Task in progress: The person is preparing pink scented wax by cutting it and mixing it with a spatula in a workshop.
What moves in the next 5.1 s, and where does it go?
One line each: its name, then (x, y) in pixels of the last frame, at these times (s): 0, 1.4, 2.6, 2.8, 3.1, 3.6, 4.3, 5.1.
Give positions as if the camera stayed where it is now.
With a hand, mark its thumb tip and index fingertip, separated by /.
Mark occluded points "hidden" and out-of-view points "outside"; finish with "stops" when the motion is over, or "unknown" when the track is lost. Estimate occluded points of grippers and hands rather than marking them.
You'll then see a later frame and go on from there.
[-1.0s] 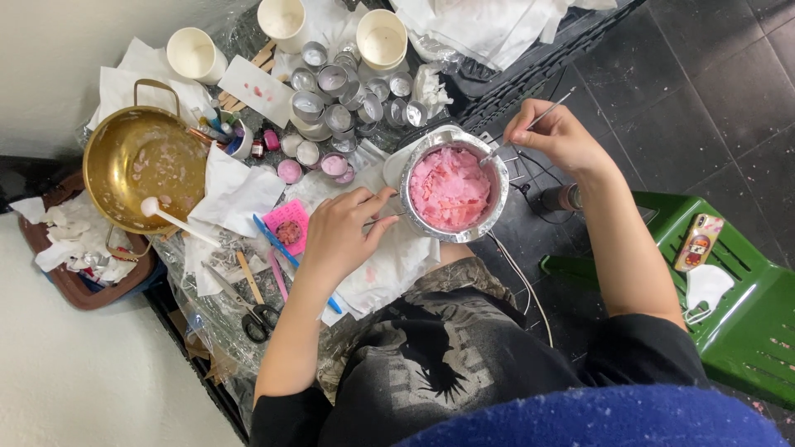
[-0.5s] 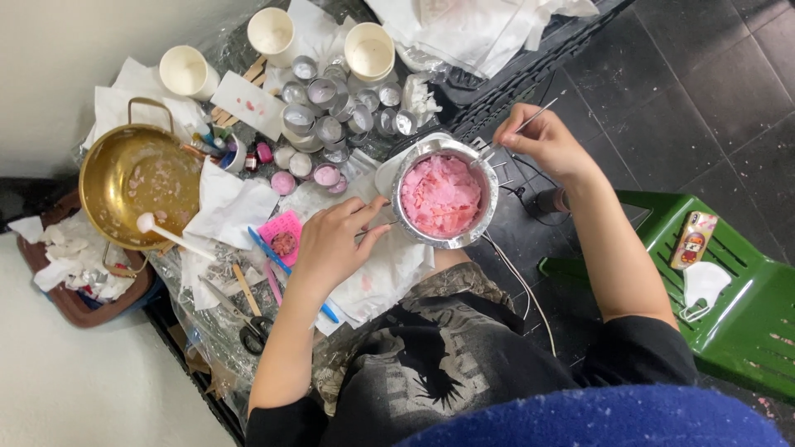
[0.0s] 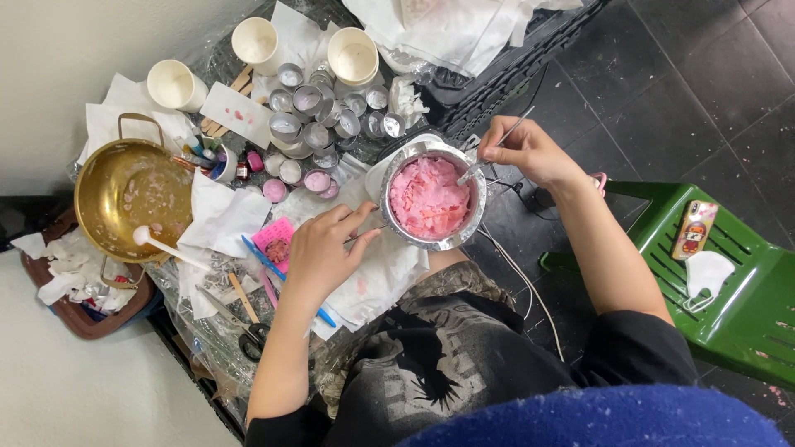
thin metal spatula: (496, 145) (511, 148) (505, 170) (506, 171) (504, 175) (520, 167) (487, 174) (362, 154)
left hand: (378, 233)/(371, 205) (382, 247)/(375, 214) (426, 211)/(431, 198) (441, 206)/(435, 199) (442, 205)/(438, 200) (401, 212)/(397, 210) (410, 222)/(400, 202) (382, 251)/(374, 220)
right hand: (486, 152)/(494, 150) (498, 154)/(508, 151) (483, 178)/(492, 177) (484, 180)/(493, 177) (481, 185)/(490, 180) (497, 175)/(507, 171) (472, 184)/(468, 173) (376, 168)/(371, 159)

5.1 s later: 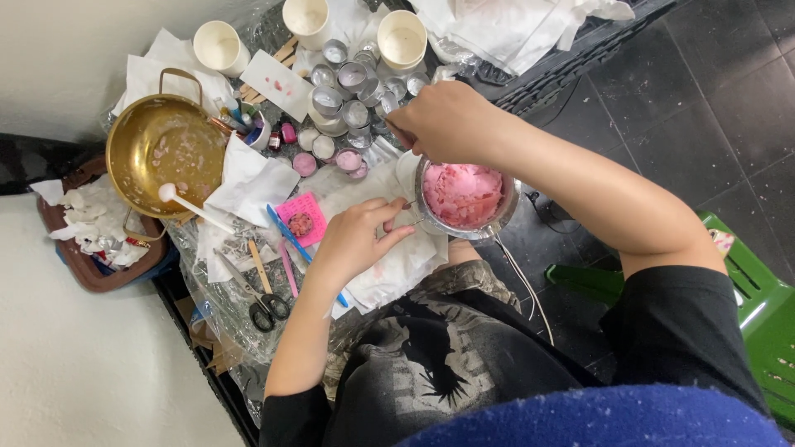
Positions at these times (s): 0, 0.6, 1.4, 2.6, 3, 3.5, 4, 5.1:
thin metal spatula: (404, 134) (393, 167) (494, 146) (532, 158) (538, 158) (532, 172) (359, 263) hidden
left hand: (411, 234)/(406, 202) (409, 231)/(404, 208) (429, 233)/(409, 187) (467, 201)/(473, 193) (439, 191)/(448, 178) (423, 215)/(416, 209) (315, 266)/(303, 255) (304, 265)/(296, 254)
right hand: (416, 150)/(413, 140) (408, 176)/(405, 169) (486, 166)/(493, 140) (518, 178)/(524, 161) (522, 167)/(534, 157) (520, 175)/(527, 165) (367, 279)/(341, 268) (333, 265)/(332, 245)

